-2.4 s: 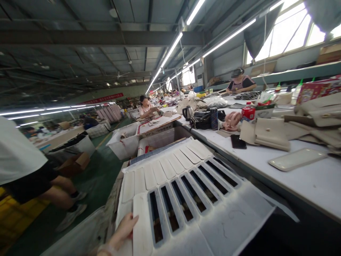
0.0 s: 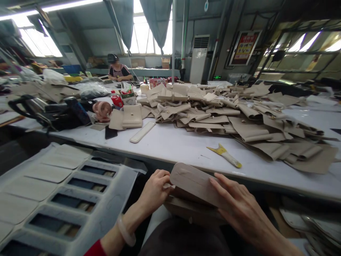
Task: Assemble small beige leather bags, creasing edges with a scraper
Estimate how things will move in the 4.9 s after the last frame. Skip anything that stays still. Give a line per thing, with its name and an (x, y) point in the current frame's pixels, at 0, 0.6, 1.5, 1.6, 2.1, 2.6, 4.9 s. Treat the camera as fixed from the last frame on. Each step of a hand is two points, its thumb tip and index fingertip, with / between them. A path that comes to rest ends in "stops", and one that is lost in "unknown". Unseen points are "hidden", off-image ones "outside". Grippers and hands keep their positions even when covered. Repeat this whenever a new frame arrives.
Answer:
beige bag base panel with divider: (196, 183) (191, 200) (193, 198) (192, 198) (196, 198) (196, 197) hidden
beige leather bag body: (194, 212) (188, 216) (190, 210) (189, 210) (192, 210) (193, 206) hidden
left hand: (170, 188)/(172, 186) (158, 186)/(172, 186) (158, 185)/(171, 183) (158, 186)/(170, 182) (157, 187)/(167, 183) (160, 184)/(170, 184) unknown
right hand: (226, 203)/(212, 181) (218, 219)/(194, 191) (179, 200)/(172, 193) (177, 201)/(168, 192) stops

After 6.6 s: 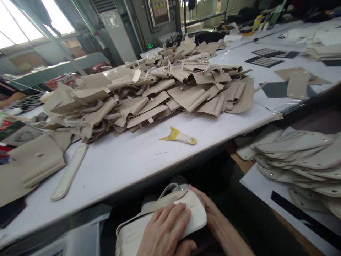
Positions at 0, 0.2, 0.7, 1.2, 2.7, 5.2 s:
beige bag base panel with divider: (163, 226) (162, 226) (160, 230) (157, 231) (164, 232) (156, 225)
beige leather bag body: (161, 210) (160, 208) (158, 210) (154, 212) (168, 245) (155, 218)
left hand: (195, 242)/(190, 213) (197, 243)/(190, 211) (209, 247)/(196, 209) (208, 253)/(192, 208) (185, 192)/(187, 196) (171, 212)/(180, 195)
right hand: (202, 212)/(194, 189) (201, 208)/(195, 187) (215, 223)/(195, 201) (186, 192)/(183, 180) (194, 205)/(195, 213) unknown

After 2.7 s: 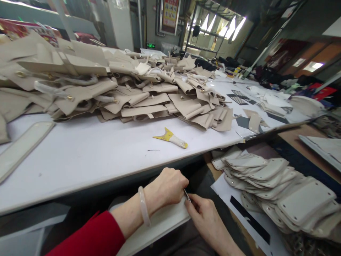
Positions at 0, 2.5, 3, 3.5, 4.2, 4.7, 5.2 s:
beige bag base panel with divider: (155, 226) (149, 219) (148, 217) (147, 225) (143, 228) outside (148, 230)
beige leather bag body: (159, 238) (148, 212) (147, 209) (147, 216) (137, 251) outside (148, 239)
left hand: (180, 188)/(180, 192) (164, 206)/(173, 191) (178, 218)/(173, 195) (184, 217)/(174, 198) (111, 209)/(120, 208) unknown

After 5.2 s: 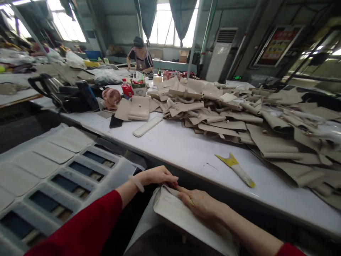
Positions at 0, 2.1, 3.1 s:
beige leather bag body: (189, 226) (195, 206) (194, 206)
left hand: (178, 181)/(175, 187) (216, 238)/(213, 245) (196, 229)/(194, 238)

